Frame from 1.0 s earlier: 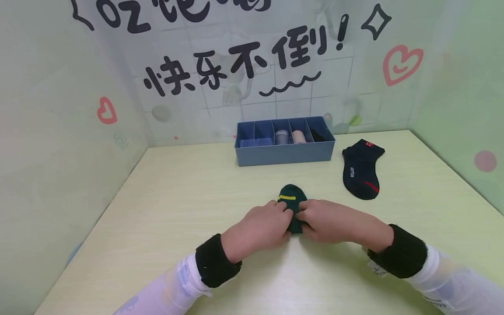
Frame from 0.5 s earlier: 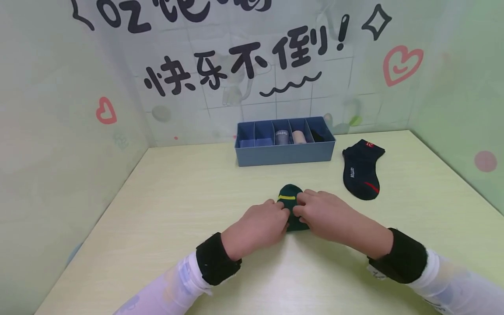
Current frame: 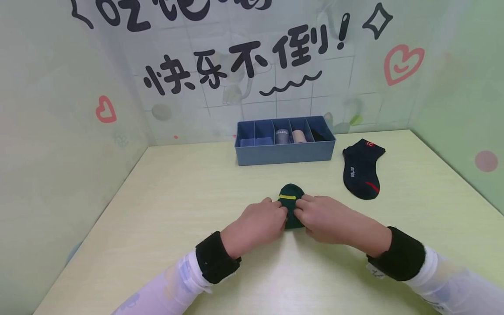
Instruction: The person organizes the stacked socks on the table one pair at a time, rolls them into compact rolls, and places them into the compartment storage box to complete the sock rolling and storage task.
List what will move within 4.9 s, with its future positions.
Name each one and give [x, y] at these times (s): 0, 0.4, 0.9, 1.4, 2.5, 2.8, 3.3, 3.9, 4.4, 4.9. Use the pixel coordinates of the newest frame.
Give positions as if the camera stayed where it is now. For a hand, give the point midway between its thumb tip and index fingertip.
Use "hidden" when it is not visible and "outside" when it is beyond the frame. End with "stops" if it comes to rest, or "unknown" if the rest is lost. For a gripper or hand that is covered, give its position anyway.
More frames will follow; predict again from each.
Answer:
dark green socks with yellow stripe: [291, 209] [296, 212] [299, 215] [298, 217] [300, 223] [300, 225] [297, 222] [295, 221] [291, 194] [288, 150]
left hand: [276, 219] [286, 221] [287, 222] [283, 219] [283, 229] [282, 230] [282, 223] [280, 218] [280, 177] [281, 141]
right hand: [298, 219] [300, 222] [300, 220] [298, 216] [299, 225] [299, 223] [299, 219] [295, 224] [290, 194] [290, 155]

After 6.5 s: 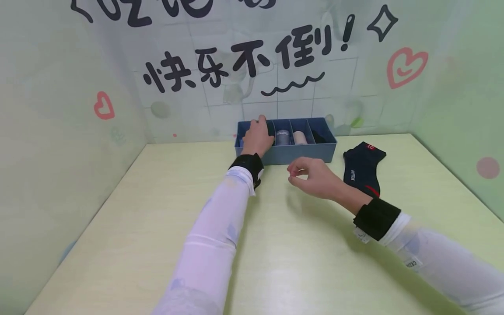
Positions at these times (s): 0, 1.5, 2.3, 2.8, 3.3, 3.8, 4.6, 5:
navy socks with red stripe: [363, 171] [346, 195] [310, 200] [302, 210] [299, 209] [301, 205] stops
left hand: [266, 128] [280, 167] [262, 201] [279, 204] [281, 214] [283, 235] [283, 226] [282, 223]
right hand: [285, 178] [309, 198] [339, 215] [310, 241] [298, 246] [298, 238] [303, 233] [305, 232]

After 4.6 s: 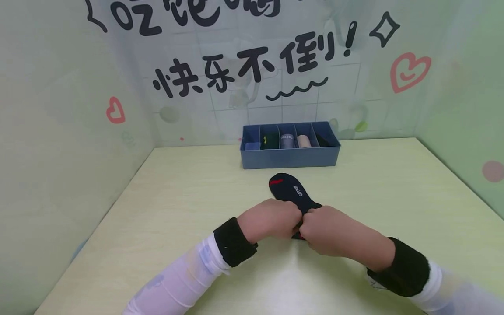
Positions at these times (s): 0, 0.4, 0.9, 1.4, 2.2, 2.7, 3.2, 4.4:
navy socks with red stripe: [302, 207] [302, 206] [301, 202] [299, 200] [299, 199] [298, 198] [297, 198] [303, 208]
right hand: [306, 234] [308, 233] [305, 226] [307, 220] [304, 222] [305, 216] [304, 217] [309, 233]

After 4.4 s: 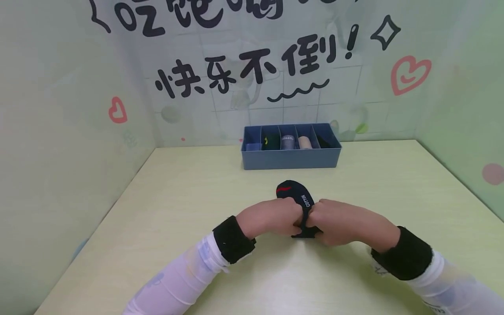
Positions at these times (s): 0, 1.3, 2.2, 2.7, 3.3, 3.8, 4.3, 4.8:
left hand: [291, 230] [291, 222] [294, 221] [292, 220] [292, 221] [295, 221] [293, 223] [291, 219]
right hand: [310, 234] [311, 223] [310, 219] [312, 218] [311, 221] [310, 225] [310, 217] [308, 213]

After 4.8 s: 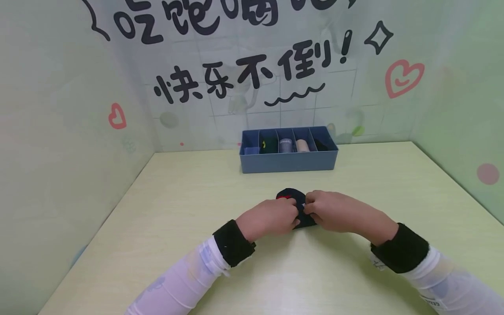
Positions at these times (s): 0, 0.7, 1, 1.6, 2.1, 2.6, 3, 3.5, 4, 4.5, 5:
right hand: [305, 215] [306, 217] [306, 217] [306, 218] [303, 221] [301, 215] [303, 214] [302, 218] [302, 225] [301, 216] [302, 211]

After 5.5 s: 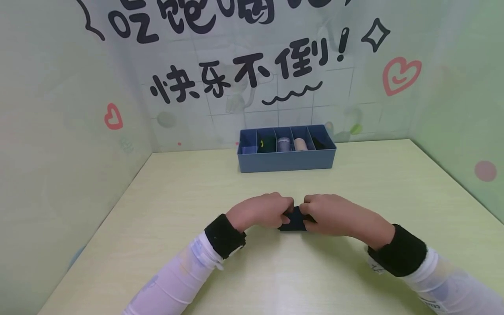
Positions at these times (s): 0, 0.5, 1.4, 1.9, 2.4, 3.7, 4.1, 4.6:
navy socks with red stripe: [295, 220] [295, 233] stops
left hand: [283, 217] [280, 230] [286, 225] [286, 226] [286, 227] [290, 233] stops
right hand: [302, 221] [302, 232] stops

